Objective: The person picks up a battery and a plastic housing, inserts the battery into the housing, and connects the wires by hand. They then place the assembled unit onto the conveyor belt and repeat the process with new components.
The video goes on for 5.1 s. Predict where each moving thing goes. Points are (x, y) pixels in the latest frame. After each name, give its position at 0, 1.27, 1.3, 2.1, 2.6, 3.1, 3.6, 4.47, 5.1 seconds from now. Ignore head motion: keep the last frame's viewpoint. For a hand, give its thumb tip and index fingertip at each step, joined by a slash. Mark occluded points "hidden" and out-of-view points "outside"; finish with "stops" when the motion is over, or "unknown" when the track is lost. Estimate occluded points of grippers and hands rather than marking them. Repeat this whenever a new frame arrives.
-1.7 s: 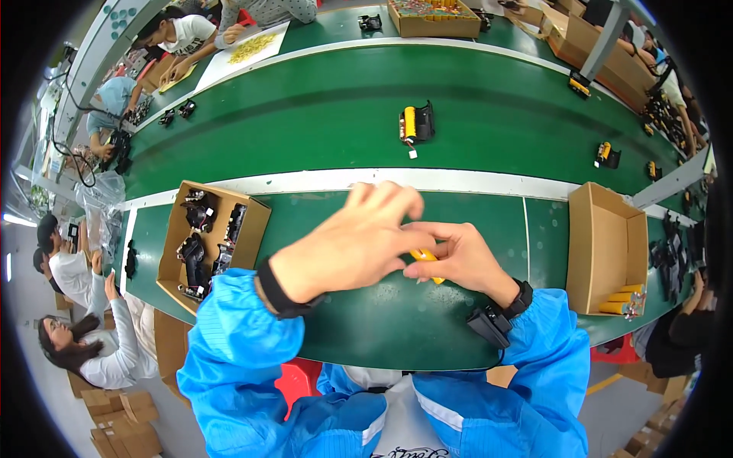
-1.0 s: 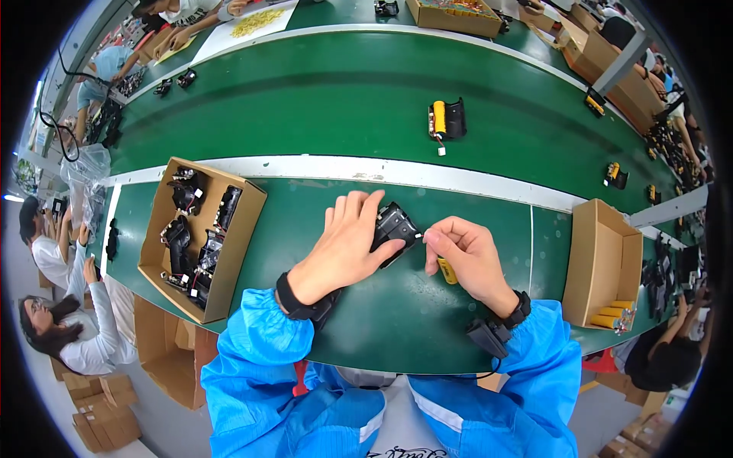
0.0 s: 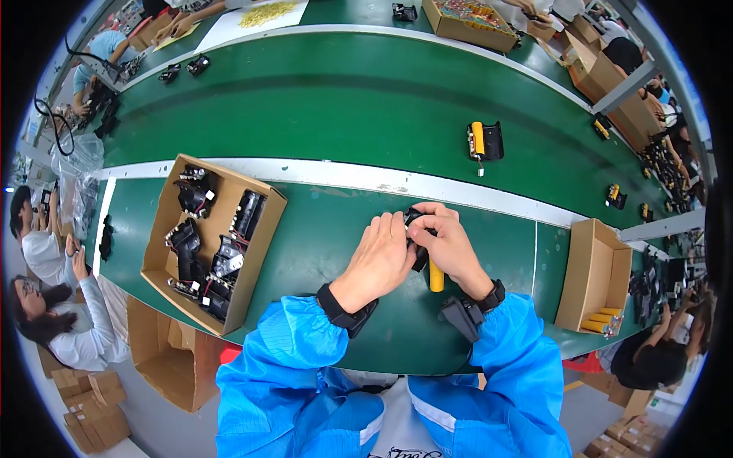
yellow cylindrical battery: (436, 273) (459, 270) (462, 268) (464, 257) (448, 257) (445, 250) (432, 244) (433, 132) (437, 136)
black plastic housing: (416, 235) (443, 244) (444, 245) (443, 245) (442, 248) (441, 244) (429, 242) (442, 145) (447, 139)
left hand: (409, 249)/(400, 216) (416, 252)/(399, 221) (416, 253)/(400, 222) (421, 262)/(412, 227) (405, 284)/(424, 255) (398, 270)/(418, 251) (423, 259)/(413, 235) (428, 143)/(405, 137) (320, 262)/(311, 240)
right hand: (413, 231)/(408, 231) (436, 284)/(437, 269) (441, 281)/(441, 266) (437, 274)/(447, 252) (428, 275)/(431, 250) (425, 269)/(429, 243) (420, 264)/(434, 225) (603, 321)/(612, 320) (620, 311)/(618, 310)

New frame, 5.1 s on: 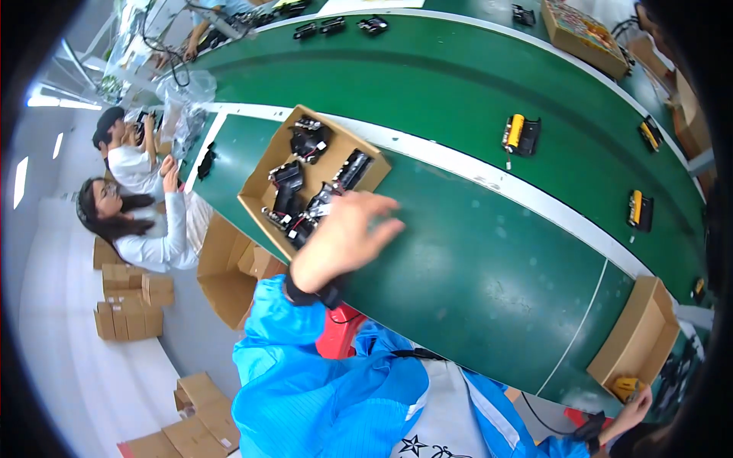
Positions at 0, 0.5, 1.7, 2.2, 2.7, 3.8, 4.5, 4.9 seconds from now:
yellow cylindrical battery: (626, 385) (605, 387) hidden (498, 295) (499, 288) (506, 247) (492, 247) (484, 239)
black plastic housing: (352, 171) (351, 164) (502, 258) (496, 253) (494, 247) (497, 240) (486, 237) (481, 235)
left hand: (397, 224)/(395, 203) (349, 175)/(336, 166) (489, 265)/(494, 235) (487, 261)/(487, 237) (484, 259)/(484, 234) (483, 260)/(483, 232) (462, 264)/(476, 249) (459, 261)/(470, 247)
right hand: (646, 389)/(646, 388) (646, 382)/(648, 368) (505, 262)/(507, 257) (494, 251)/(491, 251) (491, 248)/(495, 243) (489, 266)/(500, 247) (477, 265)/(488, 243) (470, 263)/(486, 236)

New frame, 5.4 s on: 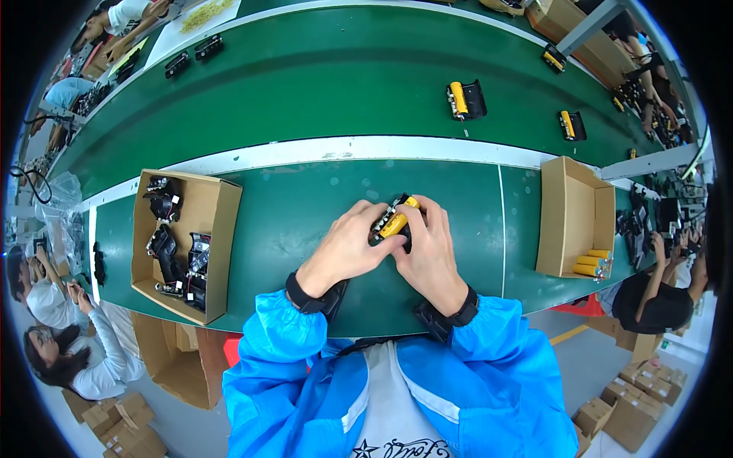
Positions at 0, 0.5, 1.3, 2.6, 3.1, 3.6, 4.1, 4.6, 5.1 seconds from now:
yellow cylindrical battery: (399, 218) (428, 213) (350, 107) stops
black plastic housing: (395, 221) (429, 218) (360, 110) stops
yellow cylindrical battery: hidden hidden (581, 260) (437, 267) (420, 279) (376, 273) (378, 272) (376, 268) (375, 267)
black plastic housing: (165, 205) (165, 205) (165, 205) (288, 226) (351, 234) (344, 234) stops
left hand: (393, 241)/(386, 213) (393, 232)/(376, 212) (372, 136)/(343, 116) (273, 212)/(278, 205) (349, 237)/(336, 205) (344, 245)/(328, 221) (345, 247)/(329, 226) (344, 245)/(328, 231) (344, 247)/(330, 221)
right hand: (394, 242)/(402, 204) (413, 245)/(429, 207) (587, 259)/(596, 257) (432, 233)/(420, 228) (407, 244)/(399, 252) (347, 232)/(344, 233) stops

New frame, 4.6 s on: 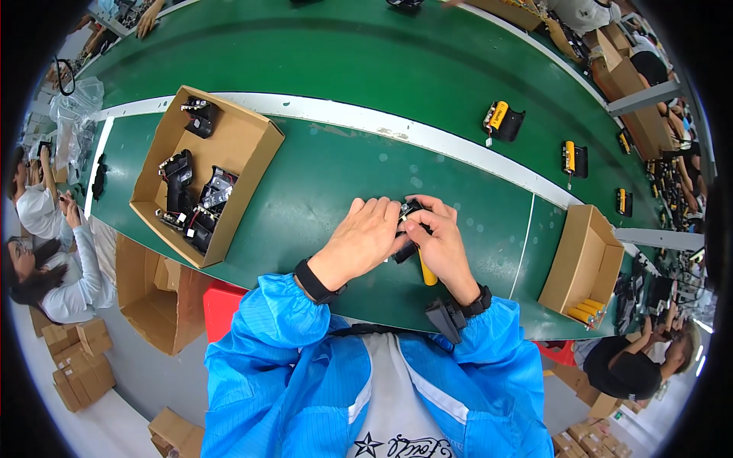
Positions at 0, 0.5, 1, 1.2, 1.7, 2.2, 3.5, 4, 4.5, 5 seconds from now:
yellow cylindrical battery: (428, 268) (427, 266) (427, 266) (426, 267) (427, 275) hidden (437, 254) (447, 255) (462, 243) (468, 241)
black plastic housing: (410, 228) (410, 229) (406, 235) (405, 235) (410, 227) (406, 228) (420, 232) (428, 224) (440, 223) (444, 222)
left hand: (404, 235)/(393, 217) (404, 238)/(398, 208) (390, 232)/(389, 227) (391, 231)/(387, 228) (389, 227)/(383, 224) (387, 224)/(375, 219) (406, 246)/(400, 216) (419, 242)/(407, 220) (432, 240)/(418, 219) (433, 239)/(418, 217)
right hand: (408, 228)/(403, 227) (409, 224)/(404, 224) (409, 224)/(406, 224) (409, 223)/(408, 224) (396, 240)/(411, 223) (389, 250)/(414, 219) (442, 265)/(455, 236) (455, 265)/(461, 237) (461, 253)/(467, 238) (451, 248)/(468, 231)

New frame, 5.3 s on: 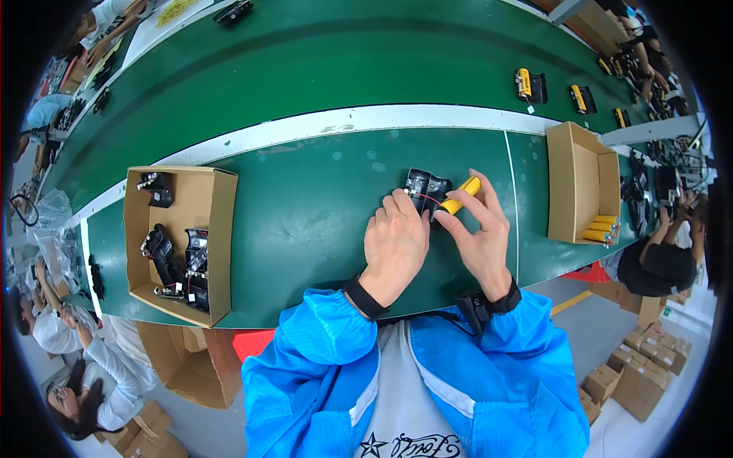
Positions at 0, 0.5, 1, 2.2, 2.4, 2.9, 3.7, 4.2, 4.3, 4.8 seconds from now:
yellow cylindrical battery: (459, 197) (430, 198) (430, 193) (416, 185) (411, 185) (412, 155) (370, 67) stops
black plastic housing: (427, 191) (418, 192) (422, 189) (418, 190) (417, 190) (424, 164) (382, 67) stops
yellow cylindrical battery: hidden hidden hidden hidden hidden (590, 231) (617, 212) (524, 223) (514, 228) (468, 219)
black plastic housing: (158, 189) (158, 189) (158, 189) (158, 189) (158, 189) (158, 189) (158, 189) (164, 187) (165, 186) (308, 207)
left hand: (421, 215)/(398, 201) (401, 228)/(399, 196) (388, 229)/(405, 203) (400, 200)/(389, 194) (389, 202)/(375, 193) (408, 167)/(383, 157) (195, 194)/(183, 186) (174, 200)/(166, 206) (174, 203)/(168, 205) (326, 243)/(323, 242)
right hand: (440, 218)/(449, 197) (420, 216)/(419, 198) (416, 217)/(420, 193) (398, 218)/(416, 183) (400, 220)/(418, 183) (589, 236)/(598, 232) (625, 224)/(622, 224) (540, 203)/(522, 200) (524, 207)/(504, 201) (472, 194)/(442, 190)

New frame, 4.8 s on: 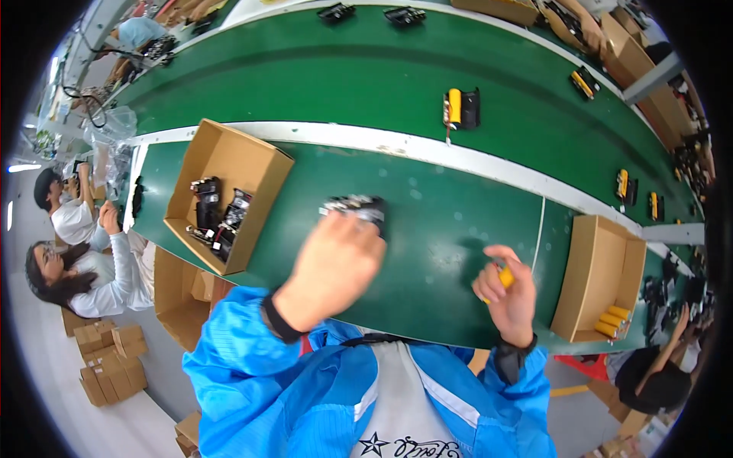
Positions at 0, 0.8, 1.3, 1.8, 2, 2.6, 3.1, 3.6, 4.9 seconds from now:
yellow cylindrical battery: (502, 281) (459, 259) (463, 254) (461, 249) (469, 248) (484, 253) (460, 304) (447, 298) (430, 282)
black plastic housing: (357, 215) (424, 251) (427, 249) (428, 247) (436, 251) (443, 255) (435, 245) stops
left hand: (362, 255)/(359, 253) (406, 233)/(415, 228) (417, 222)/(421, 220) (416, 224)/(419, 220) (413, 236)/(416, 226) (417, 259)/(422, 233) (432, 295)/(445, 274) (432, 300)/(439, 287) (413, 258)/(426, 219)
right hand: (513, 257)/(487, 244) (441, 262)/(448, 234) (443, 261)/(445, 231) (447, 259)/(442, 231) (455, 256)/(448, 229) (470, 264)/(460, 237) (448, 302)/(468, 241) (449, 311)/(447, 271) (445, 252)/(441, 248)

